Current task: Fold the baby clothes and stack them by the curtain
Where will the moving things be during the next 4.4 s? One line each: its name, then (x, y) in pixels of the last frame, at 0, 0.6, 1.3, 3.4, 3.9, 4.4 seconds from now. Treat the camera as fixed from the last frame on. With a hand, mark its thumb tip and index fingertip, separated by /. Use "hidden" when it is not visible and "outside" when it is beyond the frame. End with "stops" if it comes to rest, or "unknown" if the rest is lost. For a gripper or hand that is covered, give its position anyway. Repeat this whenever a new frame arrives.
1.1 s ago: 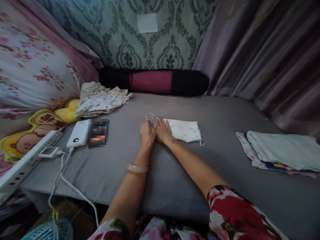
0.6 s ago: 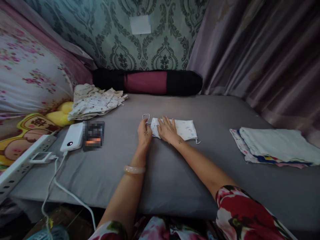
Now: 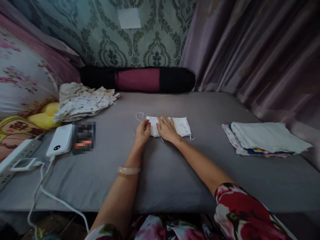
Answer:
folded white baby garment with pale print: (170, 127) (170, 127) (170, 127) (168, 126) (213, 118) (271, 128)
right hand: (158, 124)/(158, 118) (164, 125)/(166, 118) (171, 125)/(173, 119) (186, 122)/(186, 123) (236, 110)/(233, 110) (300, 120)/(297, 122)

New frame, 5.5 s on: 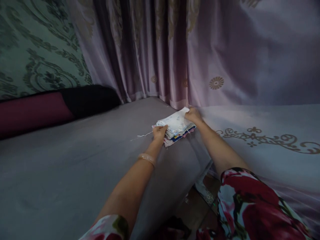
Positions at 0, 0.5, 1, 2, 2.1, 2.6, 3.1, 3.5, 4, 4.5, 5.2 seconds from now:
folded white baby garment with pale print: (175, 121) (173, 123) (136, 129) stops
white dotted baby shirt with cartoon print: outside outside outside outside outside outside outside outside outside (74, 152) (114, 131)
right hand: (187, 114)/(188, 111) (186, 115)/(185, 113) (166, 123)/(166, 118) (127, 133)/(127, 125) (108, 144)/(113, 136) (82, 160)/(86, 150) (81, 160)/(85, 150) (81, 160)/(85, 150) (81, 161)/(85, 152) (72, 164)/(76, 153) (77, 120)/(81, 115)

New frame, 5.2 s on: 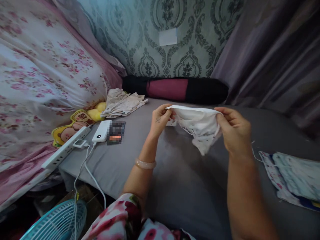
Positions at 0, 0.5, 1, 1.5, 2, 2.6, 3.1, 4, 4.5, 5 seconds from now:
white dotted baby shirt with cartoon print: (198, 125) (194, 137) (192, 138) (191, 138) (192, 138) (193, 140) (189, 134) (194, 107) (201, 117) (198, 119)
left hand: (173, 108)/(175, 105) (174, 117)/(175, 121) (178, 124)/(173, 128) (178, 123)/(177, 127) (173, 125)/(173, 125) (175, 124)/(174, 126) (172, 115)/(170, 115) (183, 82)/(180, 81) (177, 101)/(174, 102) (184, 102)/(181, 102)
right hand: (216, 113)/(214, 109) (202, 125)/(204, 126) (202, 124)/(202, 127) (205, 125)/(202, 124) (208, 125)/(207, 127) (208, 129)/(207, 131) (218, 121)/(217, 122) (234, 87)/(232, 92) (232, 102)/(234, 112) (228, 109)/(229, 111)

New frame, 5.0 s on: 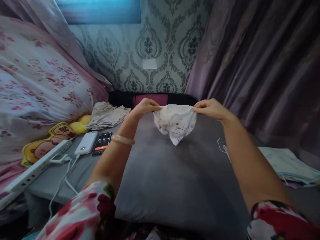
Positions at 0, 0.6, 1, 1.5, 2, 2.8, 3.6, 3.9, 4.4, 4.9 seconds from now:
white dotted baby shirt with cartoon print: (175, 122) (176, 120) (175, 125) (171, 153) (171, 154) (170, 138) stops
left hand: (164, 109)/(161, 110) (163, 104)/(161, 106) (157, 101)/(157, 104) (160, 130)/(160, 132) (163, 132)/(161, 133) (163, 122)/(161, 123) (167, 129)/(164, 125) (168, 129)/(166, 127) (178, 135)/(179, 132) (185, 136)/(189, 135)
right hand: (191, 112)/(193, 115) (192, 105)/(194, 107) (196, 105)/(196, 107) (184, 132)/(183, 134) (181, 135)/(182, 137) (179, 125)/(180, 127) (173, 130)/(176, 126) (173, 128)/(175, 126) (203, 138)/(203, 140) (201, 145)/(202, 146)

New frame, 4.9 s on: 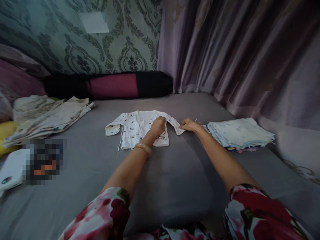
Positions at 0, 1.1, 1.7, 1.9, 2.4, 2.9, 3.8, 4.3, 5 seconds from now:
left hand: (163, 122)/(167, 120) (164, 122)/(164, 116) (160, 124)/(164, 116) (160, 124)/(164, 119) (160, 124)/(163, 118) (157, 128)/(161, 124) (150, 131)/(154, 130) (105, 131)/(104, 129) (105, 126)/(108, 127)
right hand: (180, 128)/(181, 129) (187, 118)/(187, 114) (184, 117)/(182, 117) (170, 118)/(166, 115) (168, 120)/(168, 115) (185, 120)/(183, 116) (167, 119)/(166, 121) (154, 119)/(159, 114) (130, 117)/(129, 113)

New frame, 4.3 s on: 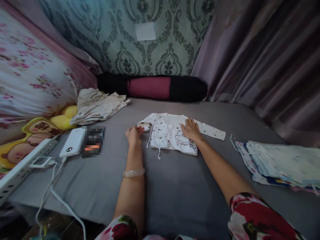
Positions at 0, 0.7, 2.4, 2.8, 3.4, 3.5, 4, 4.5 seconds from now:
left hand: (137, 127)/(137, 126) (138, 123)/(139, 124) (132, 117)/(129, 114) unknown
right hand: (182, 125)/(186, 120) (159, 118)/(159, 114) (149, 120)/(151, 115) (149, 121)/(149, 116) (173, 121)/(176, 115) (187, 123)/(191, 119) (198, 127)/(202, 125) (192, 155)/(193, 145)

